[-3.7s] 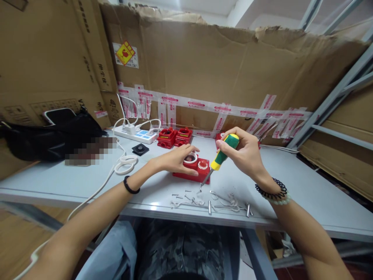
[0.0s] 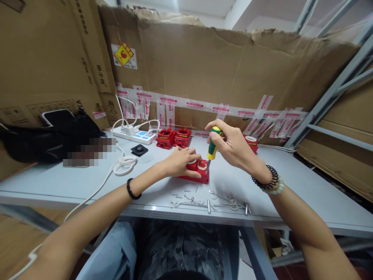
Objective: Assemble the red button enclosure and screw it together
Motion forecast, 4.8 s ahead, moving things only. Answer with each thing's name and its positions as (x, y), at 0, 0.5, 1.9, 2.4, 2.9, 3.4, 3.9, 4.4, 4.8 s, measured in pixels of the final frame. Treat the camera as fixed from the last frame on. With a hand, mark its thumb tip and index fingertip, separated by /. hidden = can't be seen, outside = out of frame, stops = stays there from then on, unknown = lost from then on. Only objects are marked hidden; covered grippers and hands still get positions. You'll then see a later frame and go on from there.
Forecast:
left hand: (201, 176)/(198, 163) (201, 177)/(198, 163) (222, 154)/(211, 145) (218, 153)/(210, 147) (219, 155)/(209, 148) (217, 154)/(211, 150) (216, 154)/(208, 151) (218, 156)/(209, 151) (196, 177)/(204, 153)
right hand: (210, 133)/(206, 133) (209, 134)/(207, 133) (211, 133)/(219, 135) (211, 135)/(213, 136) (208, 135)/(212, 134) (210, 136)/(210, 133) (209, 138)/(208, 133) (203, 138)/(212, 137) (212, 146)/(205, 134)

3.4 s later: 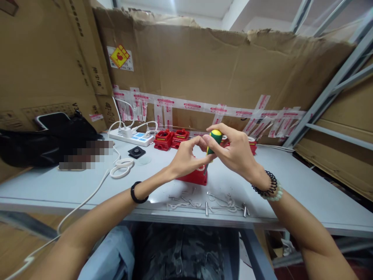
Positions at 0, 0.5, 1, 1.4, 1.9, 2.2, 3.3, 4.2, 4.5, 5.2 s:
green and yellow screwdriver: (212, 145) (214, 145) (210, 145) (208, 149) (209, 146) (207, 139) (241, 144) (245, 143) (239, 147) (236, 163)
red button enclosure with white rings: (194, 175) (194, 175) (194, 175) (191, 170) (190, 167) (190, 163) (193, 163) (195, 169) stops
small metal hammer with white cord: (226, 201) (226, 201) (226, 201) (226, 201) (226, 201) (226, 201) (226, 201) (233, 190) (224, 170) (218, 162)
left hand: (214, 155)/(208, 151) (213, 156)/(206, 152) (215, 157)/(206, 153) (194, 179)/(201, 154) (190, 175)/(193, 155) (197, 166)/(193, 146) (202, 155)/(195, 148) (219, 185)/(217, 186) (213, 167)/(209, 168) (213, 150)/(205, 155)
right hand: (206, 138)/(207, 134) (206, 139)/(205, 134) (199, 140)/(209, 138) (208, 147)/(202, 135) (202, 138)/(210, 133) (202, 129)/(207, 126) (231, 132)/(234, 132) (231, 135)/(233, 137) (221, 144)/(224, 145) (224, 173)/(231, 173)

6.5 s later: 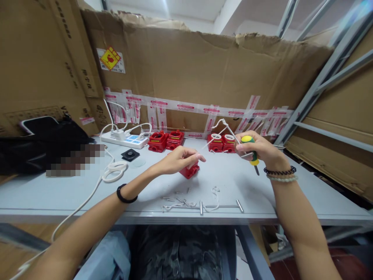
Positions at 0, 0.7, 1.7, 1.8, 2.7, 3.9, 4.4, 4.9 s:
green and yellow screwdriver: (251, 151) (233, 162) (220, 162) (220, 162) (220, 162) (244, 147) (237, 145) (236, 146)
small metal hammer with white cord: (233, 136) (221, 161) (217, 176) (217, 176) (217, 176) (220, 174) stops
left hand: (203, 156)/(202, 166) (194, 158)/(200, 160) (201, 164)/(201, 161) (200, 162)/(200, 161) (202, 158)/(201, 155) (201, 156)/(196, 156) (201, 160)/(196, 156) (200, 158)/(194, 150)
right hand: (235, 148)/(245, 149) (230, 173)/(231, 172) (201, 163)/(200, 159) (201, 162)/(200, 158) (201, 160)/(202, 161) (268, 125)/(252, 136) (262, 124)/(251, 135) (263, 127)/(251, 138)

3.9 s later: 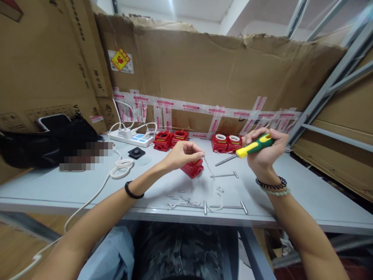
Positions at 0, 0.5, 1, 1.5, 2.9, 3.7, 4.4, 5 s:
green and yellow screwdriver: (249, 149) (243, 146) (242, 148) (238, 144) (235, 145) (234, 147) (226, 147) (224, 145)
red button enclosure with white rings: (192, 166) (192, 166) (192, 166) (192, 166) (187, 150) (188, 150) (184, 149) (183, 149)
left hand: (206, 156)/(201, 156) (206, 160)/(201, 156) (205, 158)/(199, 150) (204, 153)/(195, 148) (192, 160)/(189, 139) (193, 161)/(190, 140) (189, 159)/(187, 139) (188, 159)/(187, 139)
right hand: (275, 127)/(259, 138) (269, 126)/(258, 137) (270, 129)/(258, 139) (259, 126)/(253, 138) (250, 131)/(245, 139) (251, 130)/(245, 134) (233, 136)/(236, 145) (228, 145)/(231, 139)

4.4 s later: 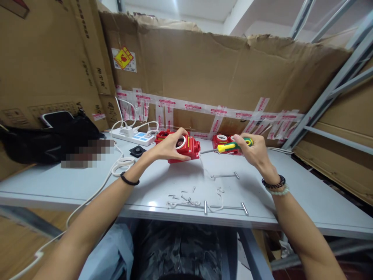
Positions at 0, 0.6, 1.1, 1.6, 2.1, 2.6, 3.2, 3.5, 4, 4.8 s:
green and yellow screwdriver: (227, 147) (226, 145) (224, 148) (227, 146) (231, 145) (232, 144) (241, 140) (232, 150) (222, 156) (250, 147)
red button enclosure with white rings: (185, 149) (185, 149) (183, 148) (185, 150) (186, 151) (187, 151) (187, 151) (189, 153) (192, 155) (226, 167)
left hand: (190, 158)/(188, 138) (189, 158)/(188, 138) (188, 158)/(188, 138) (190, 160)/(189, 140) (191, 158)/(189, 138) (192, 158)/(189, 139) (192, 158)/(189, 139) (194, 162)/(191, 142) (197, 166)/(194, 145) (237, 178)/(233, 156)
right hand: (235, 137)/(238, 146) (230, 145)/(233, 140) (227, 146)/(230, 145) (234, 134)/(234, 143) (239, 131)/(240, 140) (243, 130)/(241, 139) (256, 127)/(253, 136) (217, 151)/(220, 148) (207, 162)/(211, 162) (239, 151)/(242, 153)

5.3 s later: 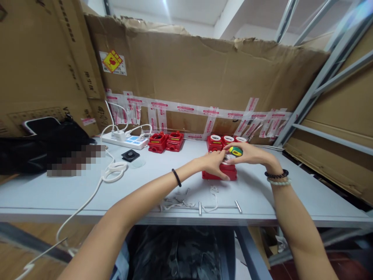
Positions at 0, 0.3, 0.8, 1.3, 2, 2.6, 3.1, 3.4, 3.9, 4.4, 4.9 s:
green and yellow screwdriver: (237, 152) (234, 158) (267, 157) (261, 153) (253, 149) (253, 162) (253, 163) (230, 154) (220, 152) (219, 155) (218, 158)
red button enclosure with white rings: (221, 168) (221, 167) (257, 166) (251, 161) (238, 156) (182, 158) (180, 161) (180, 156) (180, 153) stops
small metal hammer with white cord: (218, 175) (218, 175) (218, 175) (218, 175) (218, 175) (218, 175) (238, 164) (234, 169) (228, 172) stops
left hand: (230, 181)/(227, 157) (196, 157)/(197, 143) (171, 149)/(171, 140) (171, 146)/(170, 139) (202, 161)/(208, 145) (186, 168)/(192, 145) (184, 171)/(189, 151) (183, 164)/(184, 143) (183, 157)/(182, 138) (186, 163)/(186, 141) (185, 165)/(187, 139)
right hand: (228, 163)/(224, 152) (227, 171)/(221, 158) (254, 161)/(266, 162) (248, 155)/(259, 159) (240, 153)/(244, 146) (245, 167)/(252, 168) (246, 169)/(248, 171) (216, 156)/(215, 156) (205, 152)/(208, 154) (203, 155)/(205, 156) (202, 160)/(205, 162)

